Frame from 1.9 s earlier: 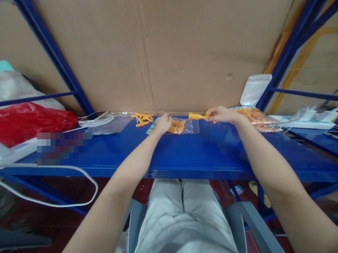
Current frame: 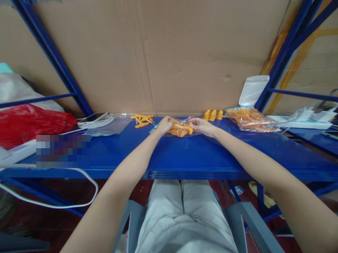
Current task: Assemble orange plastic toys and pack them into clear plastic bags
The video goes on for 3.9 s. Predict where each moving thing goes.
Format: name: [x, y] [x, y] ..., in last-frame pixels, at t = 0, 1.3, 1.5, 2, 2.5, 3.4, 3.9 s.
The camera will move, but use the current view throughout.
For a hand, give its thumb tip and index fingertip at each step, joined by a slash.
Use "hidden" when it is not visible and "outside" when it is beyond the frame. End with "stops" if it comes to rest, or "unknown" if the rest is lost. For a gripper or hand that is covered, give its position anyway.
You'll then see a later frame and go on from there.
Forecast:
left hand: [171, 120]/[173, 120] [186, 127]/[195, 123] [186, 128]/[196, 124] [188, 126]/[195, 125] [189, 126]/[195, 126] [190, 125]/[195, 124] [178, 122]/[178, 120]
right hand: [189, 126]/[188, 122] [190, 124]/[191, 121] [188, 125]/[191, 121] [188, 122]/[190, 120] [187, 127]/[189, 127] [188, 130]/[189, 132] [185, 131]/[188, 132]

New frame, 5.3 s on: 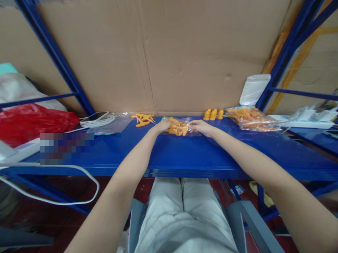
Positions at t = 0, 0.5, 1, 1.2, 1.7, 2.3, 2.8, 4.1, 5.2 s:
clear plastic bag of orange toys: [178, 127] [178, 127] [177, 126] [178, 126] [179, 126] [181, 126] [183, 126] [184, 137] [189, 137]
left hand: [171, 122]/[176, 123] [170, 120]/[173, 121] [173, 118]/[175, 119] [173, 120]/[177, 118] [177, 120]/[176, 121] [177, 120]/[176, 118] [177, 123]/[179, 122] [187, 123]/[181, 131] [184, 122]/[184, 118]
right hand: [187, 127]/[186, 126] [187, 127]/[184, 127] [189, 126]/[187, 127] [191, 126]/[189, 126] [193, 126]/[189, 125] [194, 127]/[194, 124] [197, 113]/[192, 124] [197, 120]/[198, 121] [198, 122]/[199, 116]

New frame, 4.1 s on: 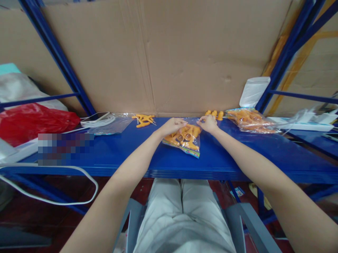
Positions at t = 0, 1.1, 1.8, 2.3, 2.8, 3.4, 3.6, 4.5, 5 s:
left hand: [187, 124]/[181, 132] [184, 123]/[185, 119] [173, 125]/[173, 124] [171, 124]/[170, 124] [174, 127]/[171, 127] [171, 126]/[170, 125] [173, 125]/[171, 123] [168, 127]/[172, 126] [168, 127]/[172, 127]

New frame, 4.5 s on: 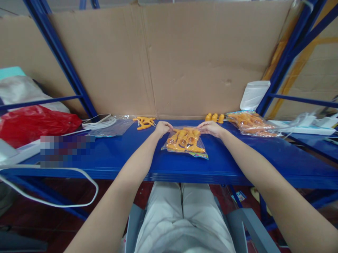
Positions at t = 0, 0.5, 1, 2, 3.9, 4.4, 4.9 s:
clear plastic bag of orange toys: [185, 141] [185, 141] [186, 140] [190, 143] [191, 132] stops
left hand: [169, 130]/[173, 128] [169, 129]/[173, 130] [180, 129]/[174, 130] [190, 132]/[189, 131] [188, 122]/[185, 125] [185, 121]/[180, 124] [184, 123]/[179, 126]
right hand: [200, 129]/[198, 127] [202, 128]/[199, 129] [198, 129]/[195, 131] [189, 128]/[194, 129] [191, 123]/[191, 126] [192, 122]/[191, 125] [193, 122]/[192, 125]

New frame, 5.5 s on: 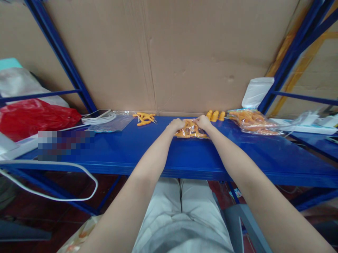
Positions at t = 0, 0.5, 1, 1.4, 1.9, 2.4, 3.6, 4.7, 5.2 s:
clear plastic bag of orange toys: [190, 130] [190, 130] [191, 130] [191, 131] [191, 130] [192, 130] [187, 134] [242, 97] [247, 105]
right hand: [194, 119]/[196, 122] [196, 119]/[195, 119] [197, 120]/[195, 121] [193, 120]/[188, 121] [195, 120]/[193, 122] [197, 120]/[196, 122] [192, 121]/[196, 122] [252, 104]/[253, 105] unknown

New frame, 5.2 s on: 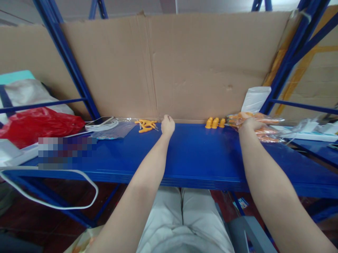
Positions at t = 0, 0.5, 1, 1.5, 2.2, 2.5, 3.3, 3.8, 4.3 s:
clear plastic bag of orange toys: [246, 112] [252, 120] stops
orange T-handle corkscrew: [146, 130] [146, 130] [146, 130] [146, 130] [144, 130] [150, 121] [171, 129] stops
orange plastic sleeve cap: [209, 124] [209, 124] [209, 124] [209, 124] [209, 124] [209, 124] [209, 124] [205, 124] [194, 130]
left hand: [168, 116]/[169, 116] [171, 119]/[170, 117] [172, 127]/[169, 122] [162, 125]/[153, 121] [148, 128]/[145, 123] [154, 122]/[151, 116] [169, 130]/[169, 125] stops

